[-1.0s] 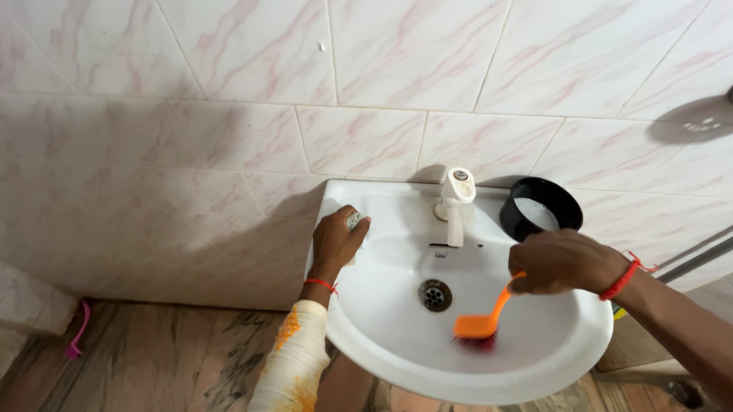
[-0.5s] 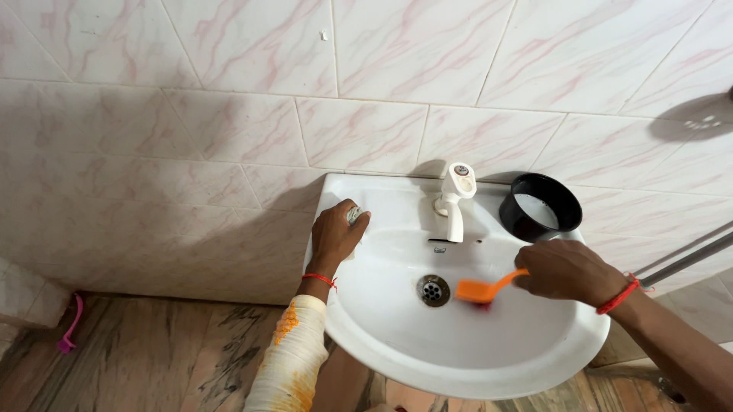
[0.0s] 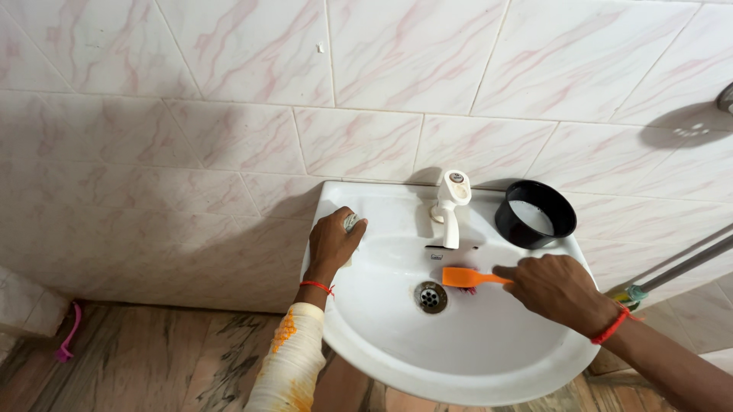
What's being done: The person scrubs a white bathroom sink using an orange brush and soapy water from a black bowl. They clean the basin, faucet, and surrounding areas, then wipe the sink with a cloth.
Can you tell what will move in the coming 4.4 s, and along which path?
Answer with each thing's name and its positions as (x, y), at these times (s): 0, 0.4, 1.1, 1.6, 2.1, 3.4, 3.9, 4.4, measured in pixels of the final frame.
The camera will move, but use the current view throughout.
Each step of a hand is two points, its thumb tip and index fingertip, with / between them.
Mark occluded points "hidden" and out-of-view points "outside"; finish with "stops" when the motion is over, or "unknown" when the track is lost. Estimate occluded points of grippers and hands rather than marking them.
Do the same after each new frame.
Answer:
orange scrub brush: (481, 278) (472, 277) (477, 280) (441, 303) (418, 311) (420, 313) (447, 243) (392, 233)
pale grey-green cloth: (350, 223) (349, 223) (349, 226) (350, 227) (350, 225) (351, 226) (342, 224) (334, 224)
left hand: (366, 219)/(354, 228) (365, 220)/(354, 228) (364, 221)/(352, 226) (366, 223)/(353, 228) (366, 223)/(353, 229) (366, 223)/(354, 229) (356, 218)/(347, 226) (346, 216)/(339, 224)
right hand: (512, 289)/(498, 267) (505, 283)/(493, 267) (504, 284)/(493, 271) (479, 306)/(472, 297) (463, 308)/(465, 308) (461, 317)/(467, 318) (488, 279)/(486, 260) (428, 231)/(416, 213)

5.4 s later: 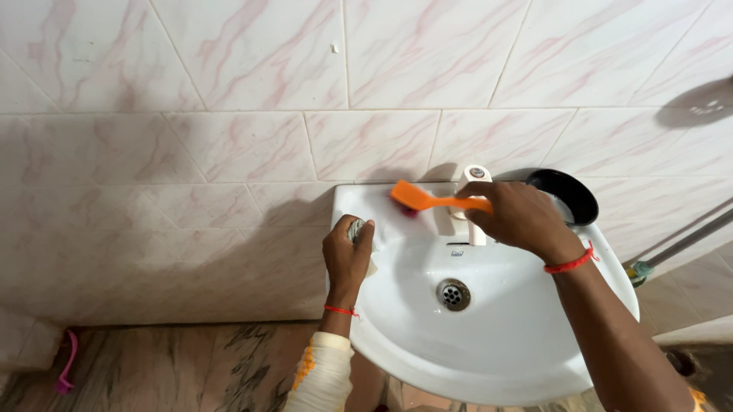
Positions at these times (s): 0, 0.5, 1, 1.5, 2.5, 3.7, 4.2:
orange scrub brush: (440, 201) (425, 212) (444, 229) (426, 220) (416, 244) (426, 244) (426, 261)
pale grey-green cloth: (357, 231) (358, 233) (358, 237) (346, 232) (331, 223) (324, 232) (338, 232)
left hand: (370, 222)/(363, 231) (370, 225)/(364, 233) (373, 227)/(366, 235) (341, 218)/(337, 220) (327, 220)/(316, 222) (318, 225)/(310, 226) (338, 227)/(332, 222)
right hand: (463, 220)/(459, 205) (459, 218)/(452, 205) (488, 221)/(479, 206) (466, 221)/(458, 207) (458, 243)/(447, 224) (472, 264)/(455, 245) (477, 281)/(453, 258)

